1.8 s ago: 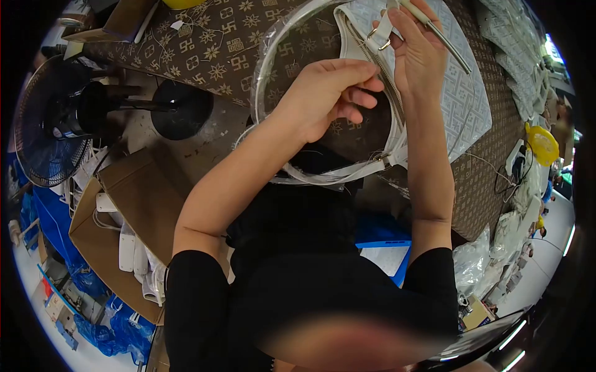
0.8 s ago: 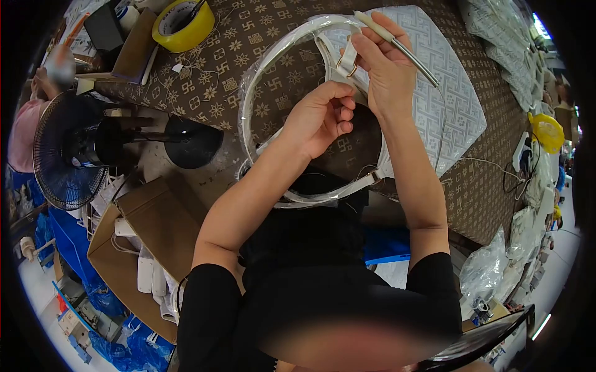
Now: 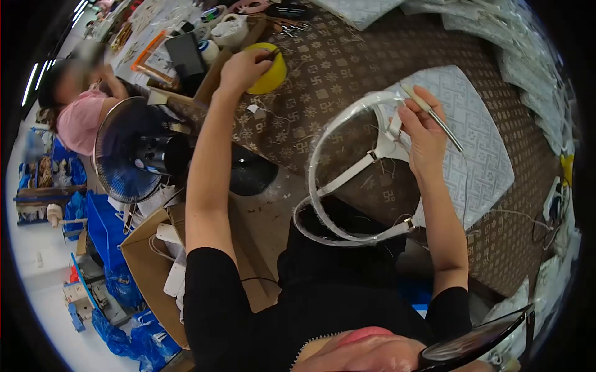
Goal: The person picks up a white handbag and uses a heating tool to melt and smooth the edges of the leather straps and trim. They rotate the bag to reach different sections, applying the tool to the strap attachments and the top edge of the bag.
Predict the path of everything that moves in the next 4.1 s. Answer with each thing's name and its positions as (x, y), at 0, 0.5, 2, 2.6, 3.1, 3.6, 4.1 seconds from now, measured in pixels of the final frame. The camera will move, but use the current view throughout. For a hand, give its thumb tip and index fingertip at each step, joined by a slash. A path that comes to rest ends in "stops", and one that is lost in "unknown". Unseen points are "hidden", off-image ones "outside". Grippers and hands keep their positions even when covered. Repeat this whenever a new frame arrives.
white patterned handbag: (451, 144) (462, 157) (462, 164) stops
black thread snips: (270, 57) (364, 159) hidden hidden hidden hidden (402, 148)
left hand: (267, 62)/(264, 57) (361, 164)/(354, 161) (378, 155)/(390, 144) (380, 158)/(390, 146) (385, 160)/(389, 151) (384, 159)/(390, 150) (378, 150)/(393, 144)

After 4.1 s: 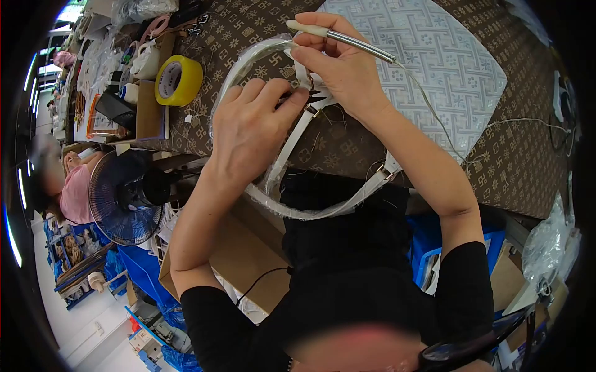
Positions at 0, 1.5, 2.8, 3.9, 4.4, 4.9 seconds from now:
white patterned handbag: (416, 79) (402, 69) (364, 44) (367, 46) stops
corded pen-shaped heating tool: (343, 39) (333, 42) (383, 59) (368, 75) (364, 86) (364, 85)
black thread snips: (305, 95) hidden (166, 90) stops
left hand: (287, 109)/(301, 94) (164, 82)/(160, 75) (306, 100)/(303, 96) stops
right hand: (295, 53)/(298, 23) (292, 58)/(295, 26) (362, 63)/(352, 57) (342, 85)/(337, 78) (338, 95)/(332, 86) (336, 95)/(332, 86)

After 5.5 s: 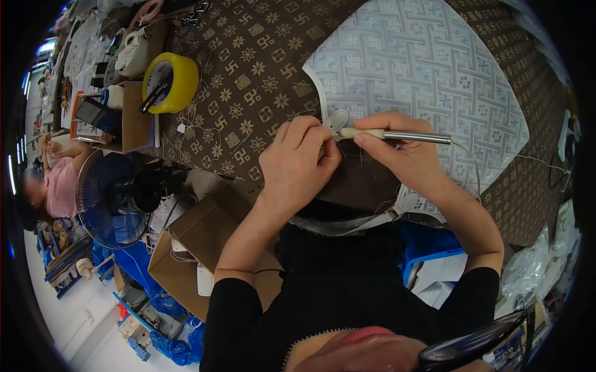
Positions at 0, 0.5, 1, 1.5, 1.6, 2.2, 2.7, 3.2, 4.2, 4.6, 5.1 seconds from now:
white patterned handbag: (410, 95) (411, 96) (413, 97) (412, 98) (412, 98) (413, 93) (430, 120) (430, 126) (433, 135) stops
corded pen-shaped heating tool: (393, 136) (393, 135) (392, 135) (391, 135) (395, 132) (418, 116) (471, 135) (486, 195) (441, 240) (437, 236) (435, 234)
left hand: (325, 140)/(326, 135) (326, 140)/(327, 136) (326, 139)/(328, 136) (326, 139)/(328, 136) (326, 140)/(329, 136) (319, 148)/(299, 122) (315, 151)/(304, 129) (404, 216)/(387, 202) (389, 213)/(389, 208) stops

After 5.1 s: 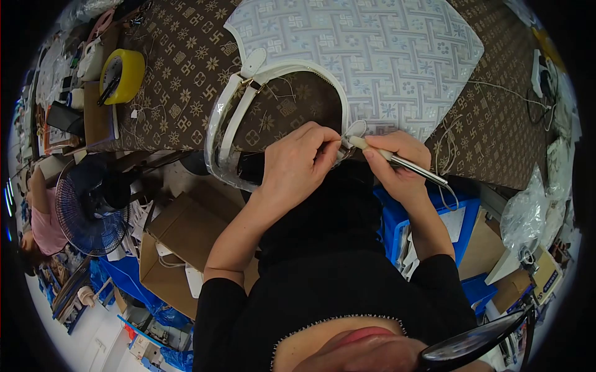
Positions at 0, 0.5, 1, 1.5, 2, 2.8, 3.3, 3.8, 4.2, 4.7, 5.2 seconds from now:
corded pen-shaped heating tool: (397, 159) (405, 157) (413, 156) (405, 158) (397, 158) (396, 157) (395, 157) (395, 157) (408, 155) (430, 144) (433, 146)
left hand: (335, 144)/(333, 141) (335, 143)/(332, 140) (285, 115)/(281, 110) (335, 142)/(333, 137) (334, 141)/(332, 138) unknown

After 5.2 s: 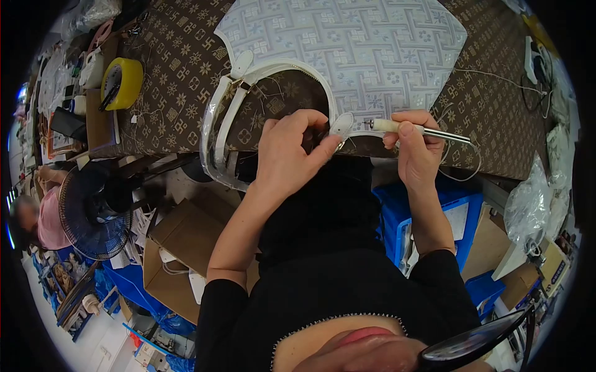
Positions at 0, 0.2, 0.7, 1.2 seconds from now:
left hand: (333, 143)/(322, 128) (345, 144)/(334, 117) (332, 147)/(325, 141) (346, 140)/(343, 134)

